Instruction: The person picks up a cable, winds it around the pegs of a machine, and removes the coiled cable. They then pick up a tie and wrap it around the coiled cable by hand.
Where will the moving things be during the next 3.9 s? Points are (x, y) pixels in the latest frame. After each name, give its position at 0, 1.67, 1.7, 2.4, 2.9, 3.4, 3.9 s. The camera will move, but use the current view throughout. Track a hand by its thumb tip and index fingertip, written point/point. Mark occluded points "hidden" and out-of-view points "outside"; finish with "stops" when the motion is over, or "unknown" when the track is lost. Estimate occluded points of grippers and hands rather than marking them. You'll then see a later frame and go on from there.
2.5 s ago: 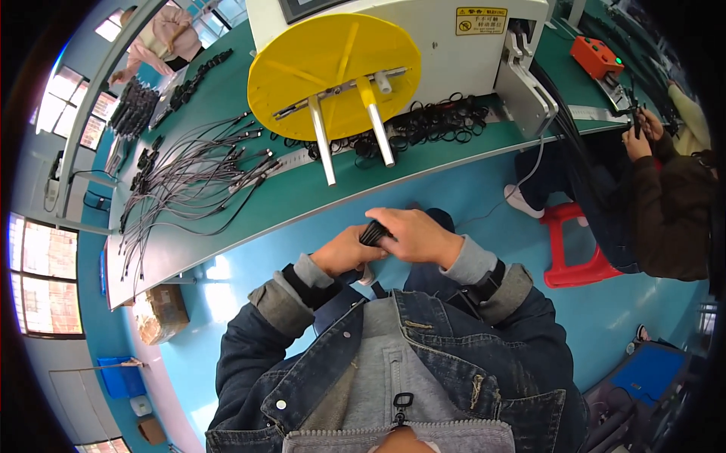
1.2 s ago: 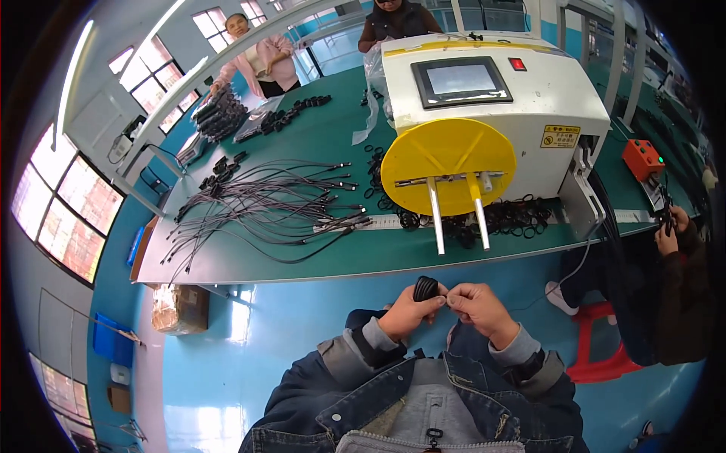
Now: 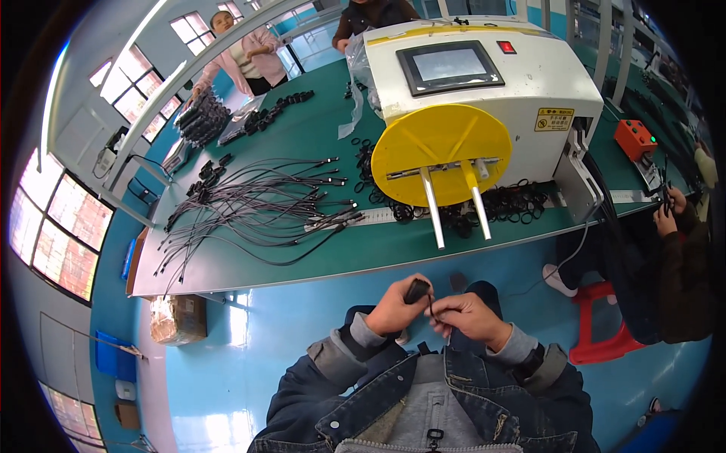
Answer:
black cable: (416, 291) (420, 307) (416, 316) (355, 323) (204, 206) hidden hidden
black cable: (272, 263) (272, 263) (272, 263) (272, 263) (281, 274) (335, 286) (371, 206)
left hand: (429, 297)/(428, 291) (430, 329)/(438, 300) (434, 334)/(440, 303) (371, 322)/(371, 324) (311, 294)/(305, 285) (397, 295)/(399, 289) (440, 200)/(440, 192)
right hand: (439, 314)/(431, 313) (418, 299)/(428, 291) (417, 306)/(430, 296) (427, 332)/(434, 325) (438, 350)/(442, 344) (450, 298)/(446, 277) (495, 193)/(498, 183)

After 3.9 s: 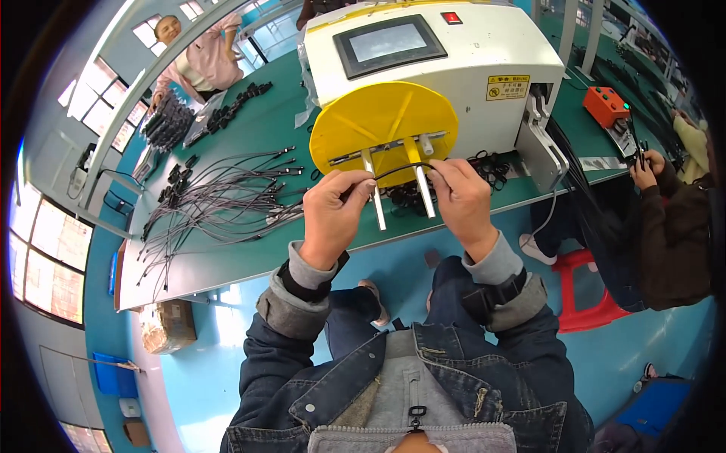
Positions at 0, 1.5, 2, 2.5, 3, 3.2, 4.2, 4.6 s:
black cable: (323, 195) (385, 168) (401, 179) (401, 177) (405, 177) (416, 191) (419, 268) (405, 274)
left hand: (371, 186)/(370, 178) (339, 216)/(337, 199) (373, 220)/(373, 186) (404, 216)/(391, 179) (371, 230)/(338, 184) (373, 244)/(348, 200) (395, 288)/(392, 276) (402, 281)/(404, 288)
right hand: (434, 172)/(436, 161) (443, 283)/(444, 282) (447, 267)/(448, 264) (423, 210)/(438, 190) (384, 236)/(401, 162) (380, 248)/(396, 186) (404, 276)/(410, 262) (413, 271)/(412, 262)

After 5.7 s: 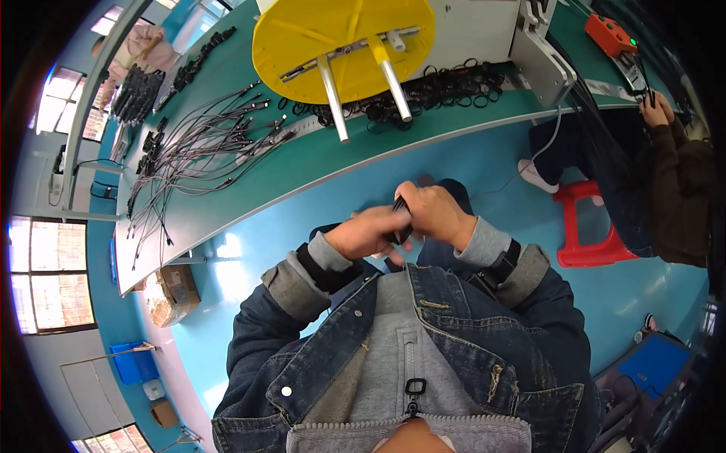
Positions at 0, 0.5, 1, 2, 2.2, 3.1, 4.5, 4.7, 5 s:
black cable: (400, 220) (394, 223) (401, 221) (383, 201) (383, 192) (360, 200) (379, 201) (376, 199) (377, 213)
black elastic tie: hidden hidden hidden hidden hidden (395, 182) (384, 201) (374, 198) (374, 212)
left hand: (404, 207)/(418, 220) (408, 240)/(404, 239) (411, 239)/(410, 246) (402, 219)/(401, 221) (401, 206)/(402, 205) (378, 215)/(379, 209) (376, 216)/(378, 200) (374, 210)/(375, 197) (374, 229)/(379, 221)
right hand: (404, 210)/(407, 199) (400, 222)/(395, 211) (404, 216)/(406, 209) (430, 162)/(435, 155) (463, 106)/(469, 104) (395, 201)/(384, 192) (394, 195)/(393, 189) (393, 196)/(392, 189) (388, 201)/(385, 195)

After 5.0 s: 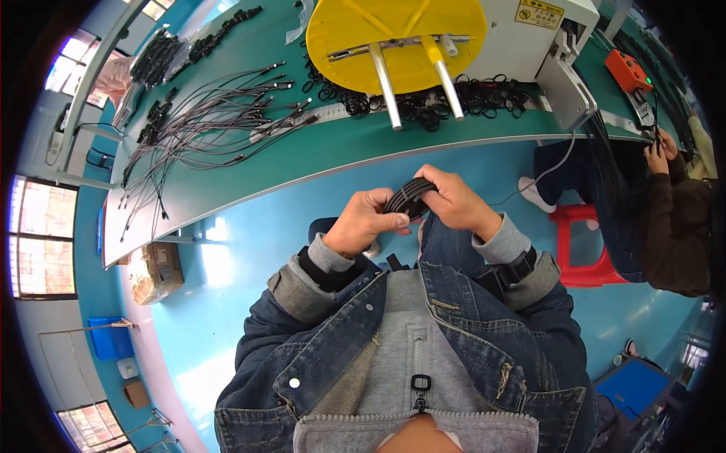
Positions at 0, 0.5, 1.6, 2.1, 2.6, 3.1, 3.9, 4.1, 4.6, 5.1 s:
black cable: (410, 198) (404, 216) (336, 274) (322, 263) (321, 253) (323, 255) (347, 241) (353, 251) (281, 270) (110, 128)
left hand: (405, 214)/(409, 207) (399, 235)/(402, 218) (380, 279)/(368, 255) (375, 269)/(360, 245) (376, 270)/(360, 243) (363, 253)/(359, 246) (375, 244)/(373, 232) (383, 254)/(379, 244) (325, 276)/(317, 282) (179, 140)/(191, 143)
right hand: (422, 188)/(419, 182) (414, 202)/(414, 196) (351, 267)/(351, 236) (340, 251)/(352, 234) (332, 253)/(351, 238) (333, 254)/(352, 244) (346, 240)/(368, 233) (352, 244)/(371, 238) (392, 263)/(398, 262) (370, 262)/(374, 257)

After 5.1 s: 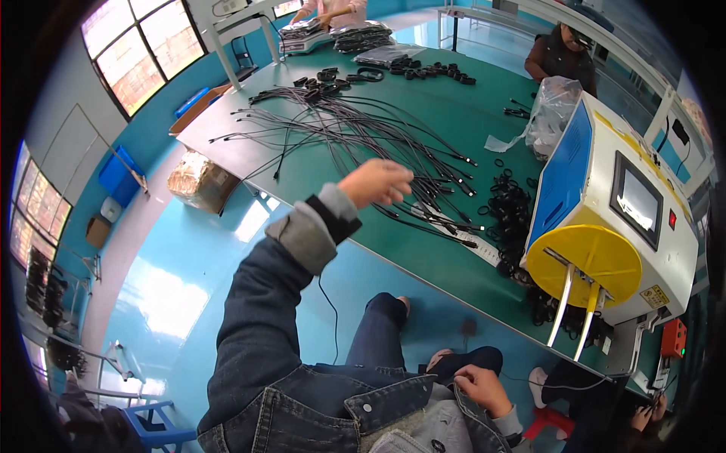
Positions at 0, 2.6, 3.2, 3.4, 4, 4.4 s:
black cable: hidden (329, 175) (281, 207) (299, 232) (345, 292) (404, 310)
left hand: (406, 173)/(407, 182) (387, 185)/(391, 180) (366, 240)/(373, 233) (387, 313)/(400, 306) (471, 393)/(480, 384) (506, 411)/(521, 404)
right hand: (454, 380)/(455, 377) (478, 443)/(459, 425) (484, 397)/(476, 371) (465, 373)/(465, 342) (506, 409)/(506, 396) (544, 412)/(554, 401)

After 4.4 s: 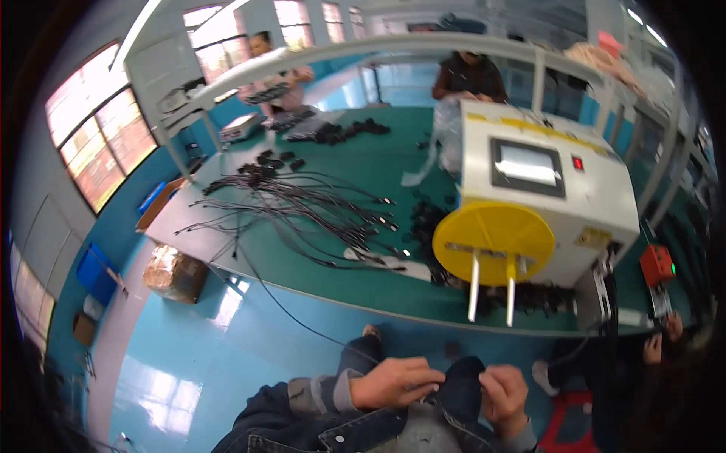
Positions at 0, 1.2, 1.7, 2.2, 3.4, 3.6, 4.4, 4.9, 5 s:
black cable: (306, 326) (365, 294) (384, 293) (478, 272) (497, 286) (497, 285) (488, 344) (462, 368) (470, 366)
left hand: (432, 390)/(443, 381) (450, 253)/(451, 249) (454, 280)/(456, 271) (450, 292)/(455, 274) (484, 293)/(482, 248) (491, 293)/(490, 256) (480, 357)/(473, 342) (461, 365)/(459, 359) (465, 360)/(462, 357)
right hand: (483, 383)/(484, 369) (493, 352)/(497, 347) (486, 390)/(487, 386) (489, 369)/(489, 366) (490, 300)/(524, 254) (485, 300)/(515, 259) (479, 339)/(496, 333) (466, 358)/(477, 348) (470, 355)/(481, 346)

